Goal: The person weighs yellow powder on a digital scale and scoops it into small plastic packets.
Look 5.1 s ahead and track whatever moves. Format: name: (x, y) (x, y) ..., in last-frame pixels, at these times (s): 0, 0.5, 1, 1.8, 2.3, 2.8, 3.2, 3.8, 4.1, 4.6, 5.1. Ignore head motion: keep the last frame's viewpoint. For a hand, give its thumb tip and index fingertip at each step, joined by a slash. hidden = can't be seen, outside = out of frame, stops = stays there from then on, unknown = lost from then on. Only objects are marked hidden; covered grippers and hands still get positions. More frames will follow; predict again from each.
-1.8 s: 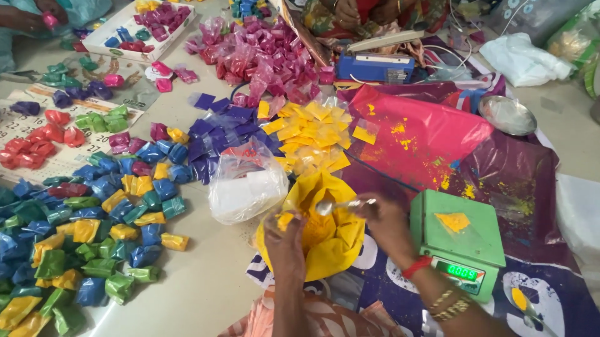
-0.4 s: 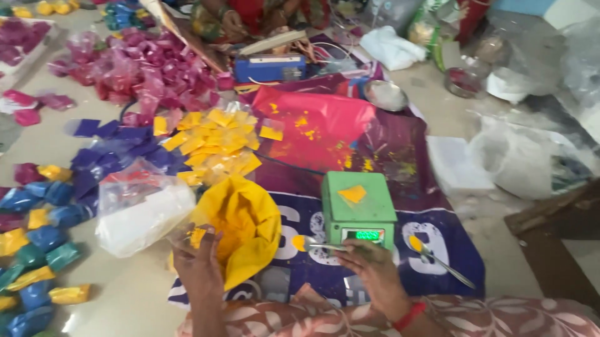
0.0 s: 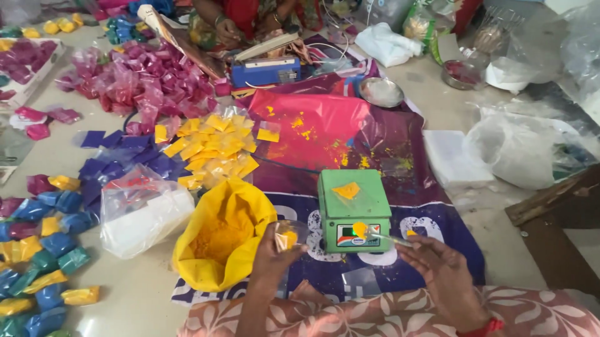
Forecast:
steel spoon: (384, 237) (341, 228) (334, 233) (397, 214) (375, 197) (380, 197) (362, 265) (358, 286) stops
small clear packet of yellow powder: (288, 239) (304, 249) (305, 246) (299, 245) (297, 247) (297, 245) (298, 243) (295, 242) (294, 240) (287, 218) (279, 205)
left hand: (303, 247)/(286, 225) (318, 265)/(311, 231) (318, 266)/(311, 233) (310, 260)/(303, 233) (309, 260)/(301, 235) (309, 260)/(302, 233) (310, 256)/(304, 231) (306, 254)/(300, 230) (305, 254)/(299, 230) (299, 230)/(292, 210) (287, 213)/(276, 194)
right hand: (427, 246)/(415, 242) (380, 229)/(370, 223) (364, 236)/(357, 230) (421, 224)/(415, 221) (393, 214)/(388, 205) (396, 224)/(390, 207) (390, 263)/(380, 260) (375, 202)/(363, 176) (382, 212)/(363, 197) (390, 197)/(391, 188) (378, 189)/(382, 187)

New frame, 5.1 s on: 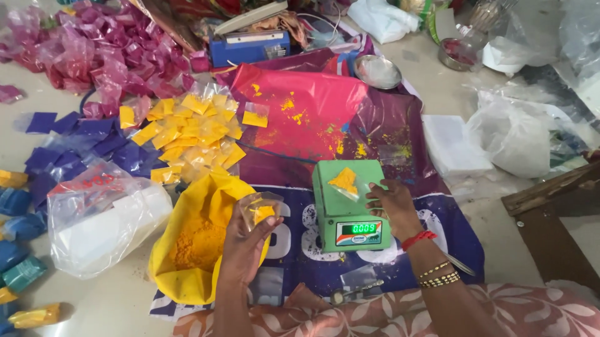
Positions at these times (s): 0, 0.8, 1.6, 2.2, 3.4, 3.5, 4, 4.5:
small clear packet of yellow powder: (345, 182) (318, 131) (286, 124) stops
small clear packet of yellow powder: (262, 213) (268, 210) (274, 217) (286, 232) (356, 185) stops
left hand: (272, 220)/(259, 197) (283, 220)/(271, 195) (292, 231)/(277, 197) (310, 253)/(300, 219) (297, 243)/(286, 230) (300, 250)/(289, 236) (335, 279)/(330, 268) (333, 276)/(327, 278)
right hand: (371, 187)/(374, 183) (328, 115)/(324, 102) (293, 215)/(288, 197) (298, 240)/(297, 234) (356, 283)/(365, 262) (356, 286)/(362, 261) (373, 274)/(367, 270) (373, 271)/(373, 260)

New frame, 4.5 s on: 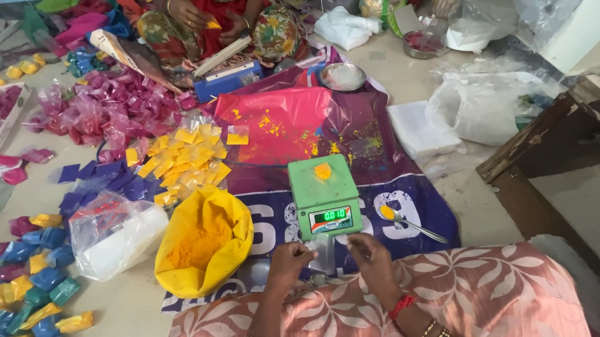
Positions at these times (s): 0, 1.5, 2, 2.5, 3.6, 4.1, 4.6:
small clear plastic packet: (325, 253) (316, 247) (317, 253) (330, 253) (320, 252) (320, 257) (312, 248)
left hand: (316, 257)/(312, 260) (319, 242)/(291, 219) (309, 245)/(314, 236) (326, 252)/(328, 239) (333, 263)/(317, 234) (330, 264)/(318, 235) (329, 257)/(314, 230)
right hand: (351, 246)/(351, 237) (328, 254)/(329, 245) (324, 250)/(325, 245) (338, 245)/(338, 242) (329, 246)/(332, 239) (326, 267)/(319, 242) (321, 257)/(321, 250)

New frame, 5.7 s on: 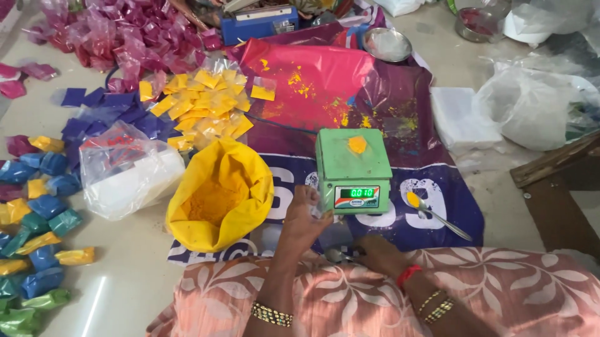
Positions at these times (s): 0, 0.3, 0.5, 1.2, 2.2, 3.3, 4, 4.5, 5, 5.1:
steel spoon: (345, 257) (344, 254) (351, 225) (218, 185) (236, 195) (252, 155) (206, 171) (237, 206) (246, 198) (246, 198)
small clear plastic packet: (319, 206) (319, 204) (306, 193) (133, 203) (148, 194) (212, 192) (209, 188) (183, 200) (283, 197) (303, 202)
left hand: (333, 214)/(312, 197) (332, 213)/(313, 193) (321, 204)/(300, 185) (154, 192)/(123, 193) (168, 188)/(140, 180) (227, 200)/(191, 181) (227, 191)/(197, 178) (200, 192)/(173, 179) (295, 204)/(284, 178) (315, 215)/(308, 187)
right hand: (356, 258)/(353, 249) (354, 257)/(354, 252) (360, 239)/(357, 236) (221, 186)/(214, 182) (234, 194)/(230, 195) (264, 142)/(262, 143) (228, 171)/(211, 165) (248, 220)/(246, 208) (307, 223)/(306, 192) (330, 215)/(330, 180)

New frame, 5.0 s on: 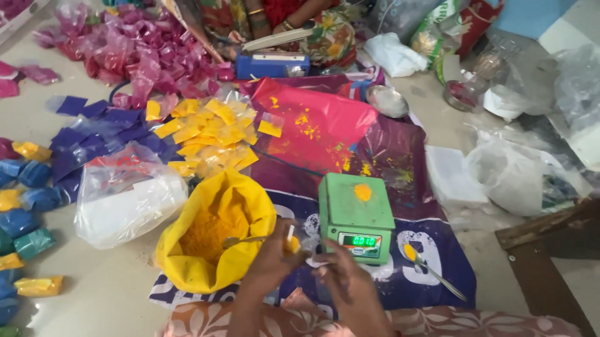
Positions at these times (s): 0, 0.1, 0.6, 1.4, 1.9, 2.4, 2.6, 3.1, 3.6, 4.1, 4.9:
small clear packet of yellow powder: (362, 192) (362, 192) (362, 192) (362, 192) (367, 177) (363, 179) (363, 179) (350, 185) (326, 164) (308, 149) (297, 130)
small clear plastic packet: (293, 243) (316, 252) (368, 276) (397, 247) (395, 240) (395, 237) (395, 237) (378, 187) (366, 195) stops
left hand: (307, 252)/(296, 223) (327, 266)/(320, 235) (366, 299)/(368, 263) (352, 192)/(354, 176) (367, 189)/(364, 173) (363, 187)/(358, 179) (356, 186)/(356, 174) (354, 183)/(349, 177) (327, 226)/(326, 221) (273, 185)/(267, 177) (281, 190)/(277, 183)
right hand: (322, 275)/(321, 241) (346, 269)/(347, 232) (384, 279)/(383, 274) (410, 252)/(409, 246) (407, 242)/(409, 237) (406, 245)/(406, 239) (407, 243)/(407, 236) (387, 196)/(384, 193) (338, 235)/(334, 216) (314, 139)/(313, 138) (311, 309)/(297, 295)

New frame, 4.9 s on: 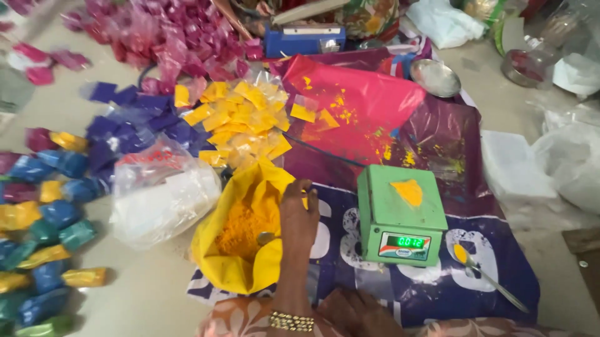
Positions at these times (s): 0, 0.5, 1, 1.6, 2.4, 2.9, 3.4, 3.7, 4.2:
small clear plastic packet: hidden hidden (358, 270) (361, 277) (379, 289) (391, 308) (402, 304) (410, 301) (381, 263)
left hand: (314, 193)/(310, 187) (354, 260)/(349, 252) (343, 268)/(340, 265) (352, 284)/(348, 274) (383, 297)/(372, 271) (377, 305)/(386, 293) (383, 297)/(387, 289) (413, 317)/(408, 279) (381, 288)/(375, 247)

